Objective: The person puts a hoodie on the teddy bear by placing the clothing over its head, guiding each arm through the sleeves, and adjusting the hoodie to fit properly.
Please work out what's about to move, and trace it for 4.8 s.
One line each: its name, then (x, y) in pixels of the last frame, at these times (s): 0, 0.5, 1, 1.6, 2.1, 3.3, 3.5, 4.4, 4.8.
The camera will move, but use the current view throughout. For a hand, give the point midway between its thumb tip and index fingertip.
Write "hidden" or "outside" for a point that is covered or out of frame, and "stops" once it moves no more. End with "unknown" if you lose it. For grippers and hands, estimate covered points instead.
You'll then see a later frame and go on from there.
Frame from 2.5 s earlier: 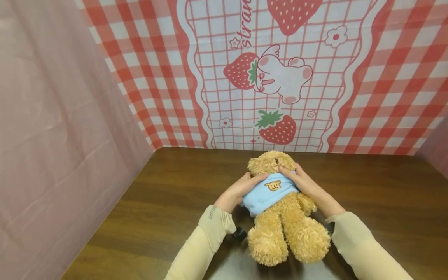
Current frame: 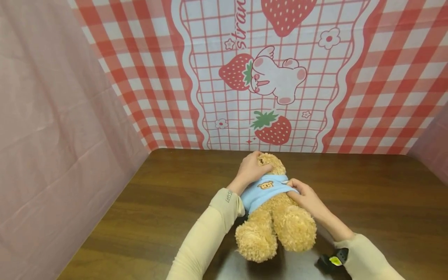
tan plush teddy bear: (271, 203) (269, 201) (266, 201) (267, 206) (270, 213) (276, 207) stops
light blue toy hoodie: (267, 191) (267, 191) (264, 193) (265, 197) (270, 201) (269, 197) (269, 197) (260, 201) (259, 200)
left hand: (270, 159) (264, 155) (259, 155) (271, 159) (276, 164) (232, 188) (234, 195) (240, 202) (247, 199)
right hand: (289, 190) (295, 197) (290, 208) (297, 207) (291, 184) (291, 188) (289, 181) (259, 200) (258, 198)

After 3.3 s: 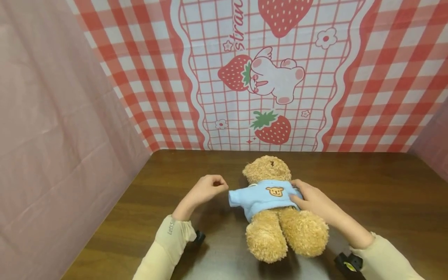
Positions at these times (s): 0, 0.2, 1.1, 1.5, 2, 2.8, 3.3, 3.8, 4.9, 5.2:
tan plush teddy bear: (276, 206) (275, 206) (272, 207) (273, 207) (275, 207) (274, 204) (269, 204) (269, 204) (261, 205) (258, 205)
light blue toy hoodie: (269, 196) (268, 196) (260, 200) (259, 199) (259, 199) (257, 195) (255, 196) (247, 194) stops
left hand: (232, 188) (234, 195) (240, 201) (247, 198) (244, 198) (239, 189) (242, 187) (233, 180) (240, 184) (237, 186)
right hand: (290, 187) (288, 180) (258, 198) (258, 197) (259, 195) (264, 192) (252, 188) (251, 185) (251, 191) (253, 194)

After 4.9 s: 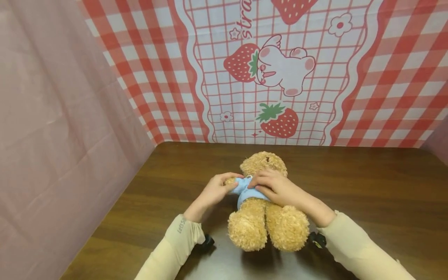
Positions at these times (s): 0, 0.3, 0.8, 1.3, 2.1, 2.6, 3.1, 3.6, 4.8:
light blue toy hoodie: (252, 192) (253, 190) (262, 190) (266, 192) (278, 191) (278, 191) (279, 189) (277, 189) (271, 189)
left hand: (245, 179) (242, 180) (248, 185) (248, 190) (276, 183) (281, 188) (278, 185) (280, 188) (261, 184)
right hand: (256, 186) (259, 190) (280, 182) (279, 173) (309, 207) (299, 204) (298, 191) (294, 192) (302, 178)

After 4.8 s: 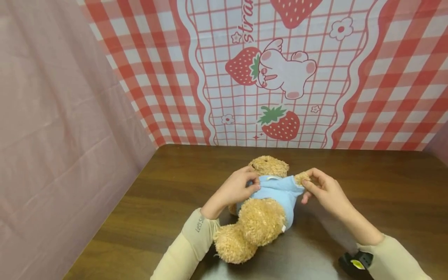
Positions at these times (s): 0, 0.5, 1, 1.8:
tan plush teddy bear: (262, 207) (272, 208) (276, 211) (265, 211)
light blue toy hoodie: (273, 192) (276, 194) (272, 194) (260, 194)
left hand: (263, 187) (269, 183) (261, 179) (253, 184)
right hand: (303, 181) (311, 179) (307, 188) (270, 200)

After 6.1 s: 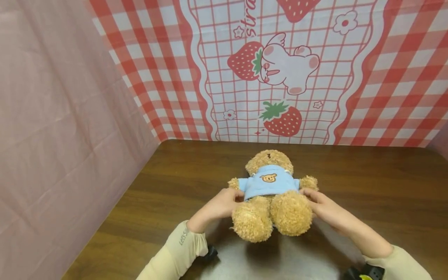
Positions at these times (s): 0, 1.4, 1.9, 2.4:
left hand: (250, 202) (261, 183) (264, 184) unknown

